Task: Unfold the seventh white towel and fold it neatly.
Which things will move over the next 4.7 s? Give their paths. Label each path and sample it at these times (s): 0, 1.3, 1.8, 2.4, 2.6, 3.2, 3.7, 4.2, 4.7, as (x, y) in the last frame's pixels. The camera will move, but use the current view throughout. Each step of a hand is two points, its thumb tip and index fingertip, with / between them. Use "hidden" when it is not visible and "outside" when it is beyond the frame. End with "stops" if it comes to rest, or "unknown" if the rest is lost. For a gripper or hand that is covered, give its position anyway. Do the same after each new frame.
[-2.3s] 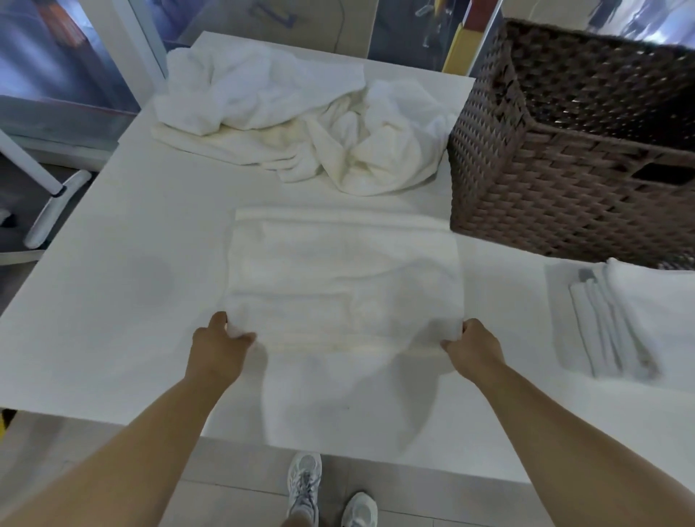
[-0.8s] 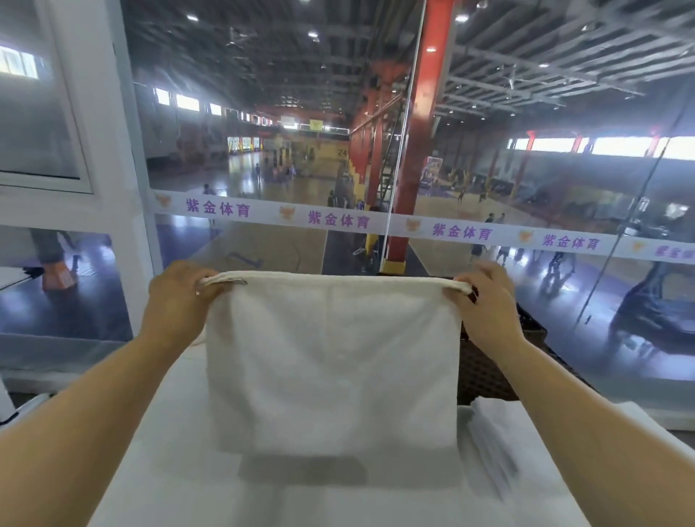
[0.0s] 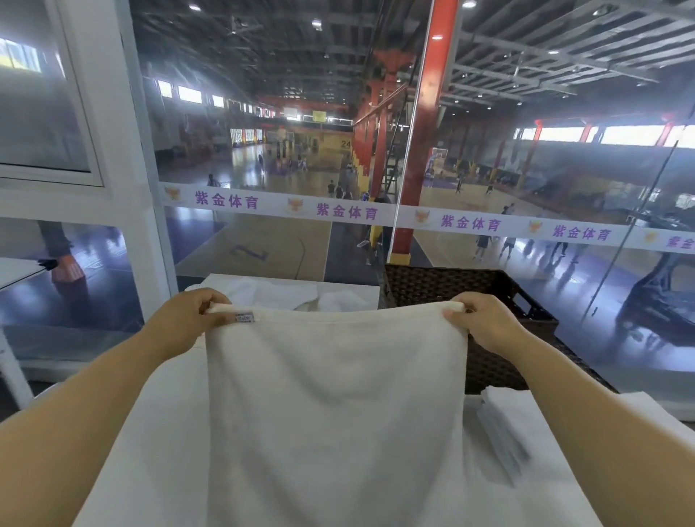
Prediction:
white towel: (337, 418) (314, 496) (308, 463) (311, 467) (300, 456) (309, 442) (339, 459) (354, 477) (363, 481)
left hand: (237, 314)/(234, 312) (201, 491)/(197, 484) (228, 420)/(225, 418) (254, 454)/(263, 439) (244, 440)/(251, 428) (262, 467)/(263, 450) outside/(306, 521) outside outside
right hand: (444, 309)/(445, 321) (412, 461)/(414, 464) (388, 404)/(387, 402) (342, 460)/(343, 444) (332, 444)/(330, 422) (312, 484)/(309, 450) outside/(362, 503) outside outside

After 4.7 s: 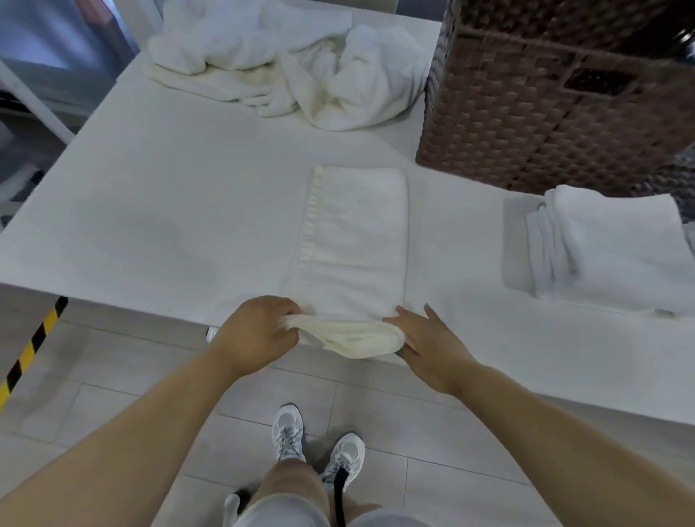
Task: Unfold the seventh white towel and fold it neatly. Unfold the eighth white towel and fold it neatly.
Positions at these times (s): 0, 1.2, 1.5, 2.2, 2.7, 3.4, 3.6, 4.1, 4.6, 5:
white towel: (352, 266) (361, 247) (360, 247) (373, 247) (434, 255) (625, 230) (596, 248) (605, 230) stops
left hand: (293, 330)/(301, 321) (333, 203)/(319, 186) (336, 216)/(331, 212) (343, 224)/(338, 202) (417, 237)/(410, 209) (642, 197)/(628, 163) (603, 218)/(583, 199) (562, 200)/(548, 194) (349, 189)/(343, 188) (270, 141)/(268, 140)
right hand: (392, 335)/(381, 314) (406, 199)/(418, 205) (377, 231)/(385, 214) (415, 247)/(419, 224) (494, 246)/(494, 218) outside (694, 246)/(678, 224) (687, 206)/(683, 186) (446, 186)/(441, 172) (358, 120)/(363, 98)

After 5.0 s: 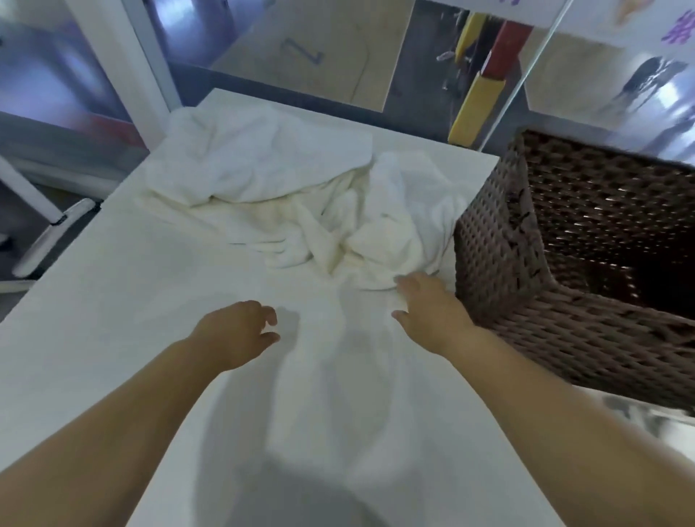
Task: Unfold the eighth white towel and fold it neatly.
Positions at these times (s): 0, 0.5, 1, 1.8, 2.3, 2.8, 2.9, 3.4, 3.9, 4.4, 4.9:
white towel with yellowish stains: (386, 223) (378, 222) (355, 291) (322, 425) (328, 427) (260, 393) (256, 392) (251, 384) (271, 396) (276, 393) (263, 418)
left hand: (280, 331)/(276, 317) (319, 274)/(332, 237) (288, 357)/(295, 339) (270, 524)/(244, 519) (302, 492)/(285, 472) (189, 402)/(178, 409) (199, 397)/(181, 413) (168, 278)/(160, 277) (198, 356)/(185, 361) (178, 358)/(157, 371) (174, 338)/(147, 364)
right hand: (391, 308)/(396, 274) (394, 298)/(390, 262) (389, 363)/(382, 346) (369, 514)/(366, 504) (407, 483)/(428, 454) (319, 431)/(329, 430) (335, 419)/(341, 425) (384, 294)/(386, 254) (359, 392)/(383, 365) (349, 361)/(369, 356) (428, 361)/(447, 370)

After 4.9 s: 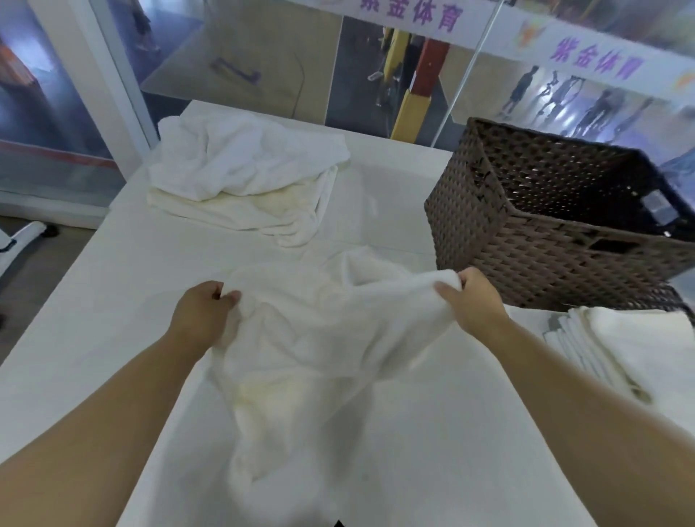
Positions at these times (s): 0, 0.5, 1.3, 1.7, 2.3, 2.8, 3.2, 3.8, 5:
white towel with yellowish stains: (320, 342) (360, 360) (414, 455) (470, 495) outside (343, 389) (329, 324) (327, 319) (332, 326)
left hand: (234, 292)/(223, 309) (199, 289)/(184, 294) (172, 339)/(140, 318) (80, 404)/(81, 419) (140, 356)/(135, 356) (215, 287)/(208, 290) (233, 221)/(225, 215) (269, 361)/(267, 358) (226, 382)/(201, 381)
right hand: (438, 280)/(452, 285) (506, 322)/(520, 303) (657, 376)/(655, 328) outside (678, 354)/(665, 355) (459, 287)/(456, 293) (429, 240)/(434, 233) (413, 367)/(410, 360) (441, 368)/(447, 374)

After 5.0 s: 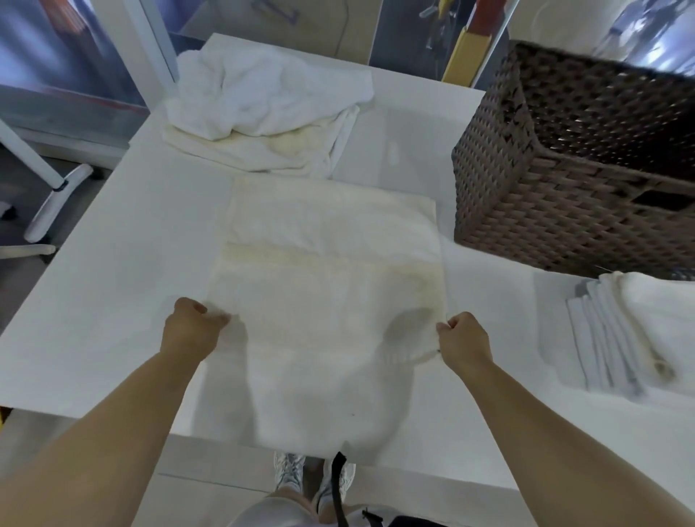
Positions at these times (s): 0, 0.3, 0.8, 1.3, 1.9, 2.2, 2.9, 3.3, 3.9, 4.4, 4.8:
white towel with yellowish stains: (331, 272) (329, 277) (329, 262) (327, 278) (326, 274) (323, 272) (360, 296) (403, 388) (374, 353) (374, 241) (354, 425)
left hand: (226, 314)/(204, 311) (217, 333)/(205, 343) (202, 244)/(197, 246) (205, 322)/(195, 332) (211, 325)/(200, 338) (192, 311)/(195, 329) (191, 282)/(173, 253) outside/(33, 245) (65, 137)/(80, 160) (104, 204)/(116, 206) (186, 405)/(184, 409)
right hand: (441, 323)/(446, 329) (432, 345)/(433, 352) (470, 271)/(469, 281) (434, 349)/(438, 357) (429, 350)/(432, 353) (446, 349)/(441, 351) (562, 331)/(593, 343) outside outside (661, 269)/(639, 280) (519, 417)/(526, 445)

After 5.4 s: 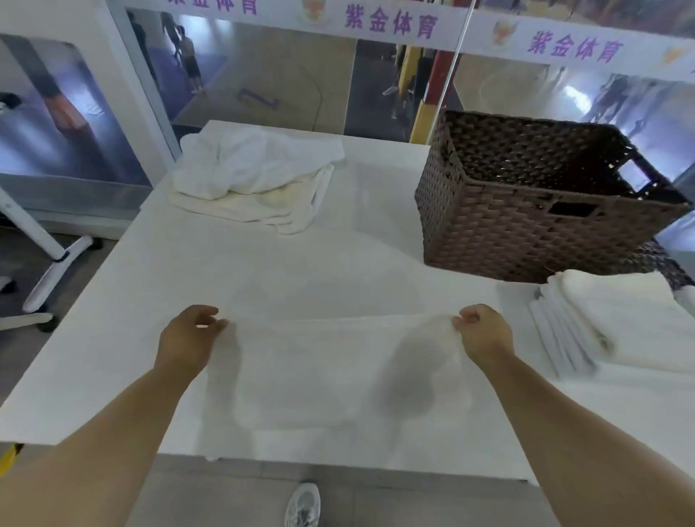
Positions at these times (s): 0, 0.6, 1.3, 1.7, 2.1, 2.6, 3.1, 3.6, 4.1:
white towel with yellowish stains: (339, 369) (324, 359) (335, 324) (357, 334) (376, 345) (384, 356) (395, 357) (385, 318) (377, 303)
left hand: (225, 319)/(220, 314) (262, 358)/(272, 339) (286, 354)/(286, 332) (328, 397)/(319, 362) (350, 445)/(363, 419) (332, 469)/(362, 444) (364, 422)/(360, 420) (370, 339)/(355, 316) (354, 280)/(349, 271)
right hand: (454, 317)/(458, 316) (356, 356)/(368, 328) (342, 343)/(352, 329) (367, 377)/(373, 349) (411, 430)/(404, 408) (442, 491)/(420, 442) (440, 429)/(437, 403) (421, 306)/(423, 309) (408, 275)/(413, 286)

